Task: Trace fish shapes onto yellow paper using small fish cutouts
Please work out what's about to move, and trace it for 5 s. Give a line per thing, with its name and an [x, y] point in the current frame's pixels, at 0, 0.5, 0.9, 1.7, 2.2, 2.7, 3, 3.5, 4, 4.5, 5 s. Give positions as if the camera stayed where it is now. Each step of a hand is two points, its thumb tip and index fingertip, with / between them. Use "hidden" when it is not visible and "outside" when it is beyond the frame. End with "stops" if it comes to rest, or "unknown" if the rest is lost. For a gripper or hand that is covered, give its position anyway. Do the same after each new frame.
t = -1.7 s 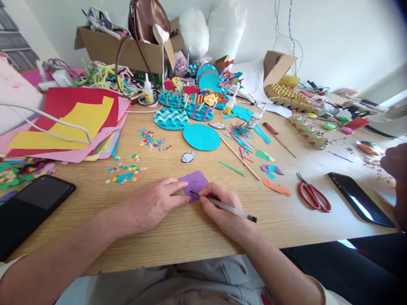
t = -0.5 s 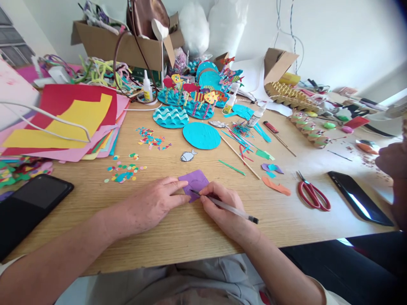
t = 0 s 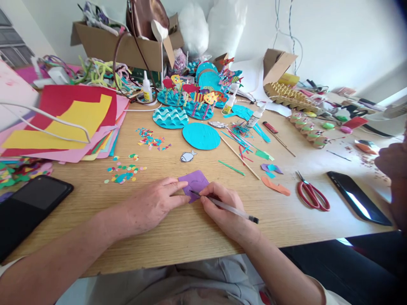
clear pen with black end: [224, 206] [224, 206] [224, 206] [259, 230] [256, 220] [256, 202] [237, 186] [209, 164] [201, 164] [201, 164] [205, 165]
left hand: [177, 201]/[190, 199] [178, 201]/[190, 199] [177, 201]/[190, 199] [173, 196]/[191, 200] [172, 190]/[187, 190] [179, 182]/[180, 169] [180, 180]/[181, 166] [181, 184]/[182, 164] [183, 181]/[184, 162] [186, 184]/[185, 164] [186, 184]/[185, 166]
right hand: [204, 197]/[201, 199] [204, 198]/[201, 199] [204, 198]/[200, 199] [238, 207]/[225, 200] [241, 205]/[231, 190] [233, 195]/[226, 185] [218, 181]/[212, 172] [205, 172]/[198, 168] [204, 174]/[197, 171] [203, 174]/[196, 170] [204, 176]/[202, 176]

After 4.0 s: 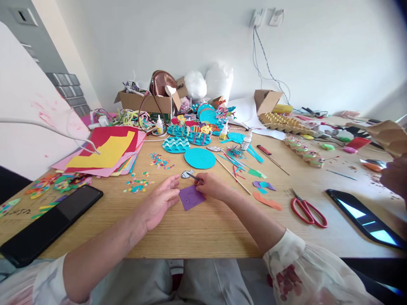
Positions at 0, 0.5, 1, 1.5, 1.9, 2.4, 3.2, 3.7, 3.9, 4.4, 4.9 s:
clear pen with black end: [196, 178] [195, 178] [198, 178] [205, 180] [218, 182] [231, 184] [217, 182] stops
purple paper square: [191, 197] [191, 198] [191, 198] [191, 202] [192, 200] [205, 217] [199, 219] stops
thin green paper strip: [225, 183] [225, 183] [225, 183] [225, 183] [225, 183] [225, 183] [225, 183] [226, 183] [242, 168] hidden hidden
left hand: [180, 189]/[182, 176] [181, 191]/[183, 178] [181, 191]/[183, 179] [188, 191]/[189, 189] [186, 192]/[186, 189] [198, 205]/[198, 207] [194, 204]/[195, 207] stops
right hand: [200, 188]/[195, 186] [199, 188]/[194, 185] [199, 189]/[198, 189] [199, 191]/[198, 184] [219, 185]/[212, 188] [227, 181]/[225, 180] [225, 179]/[225, 180] [240, 188]/[238, 191] [251, 177]/[249, 180] [240, 168]/[240, 170] [238, 169]/[239, 170]

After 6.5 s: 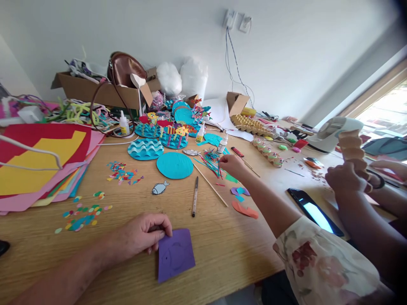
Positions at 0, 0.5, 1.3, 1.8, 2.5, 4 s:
purple paper square: [176, 254] [176, 254] [176, 252] [180, 245] [209, 225] hidden
orange paper scrap: [245, 210] [245, 210] [241, 206] [243, 202] [234, 222] hidden
left hand: [167, 237]/[169, 239] [168, 236]/[169, 238] [168, 236]/[167, 238] [169, 229]/[168, 230] [195, 214]/[198, 214] outside/[17, 191]
right hand: [222, 164]/[220, 167] [215, 159]/[213, 160] [252, 215]/[251, 216] [251, 211]/[250, 212] [219, 207]/[213, 210] [212, 200]/[212, 207]

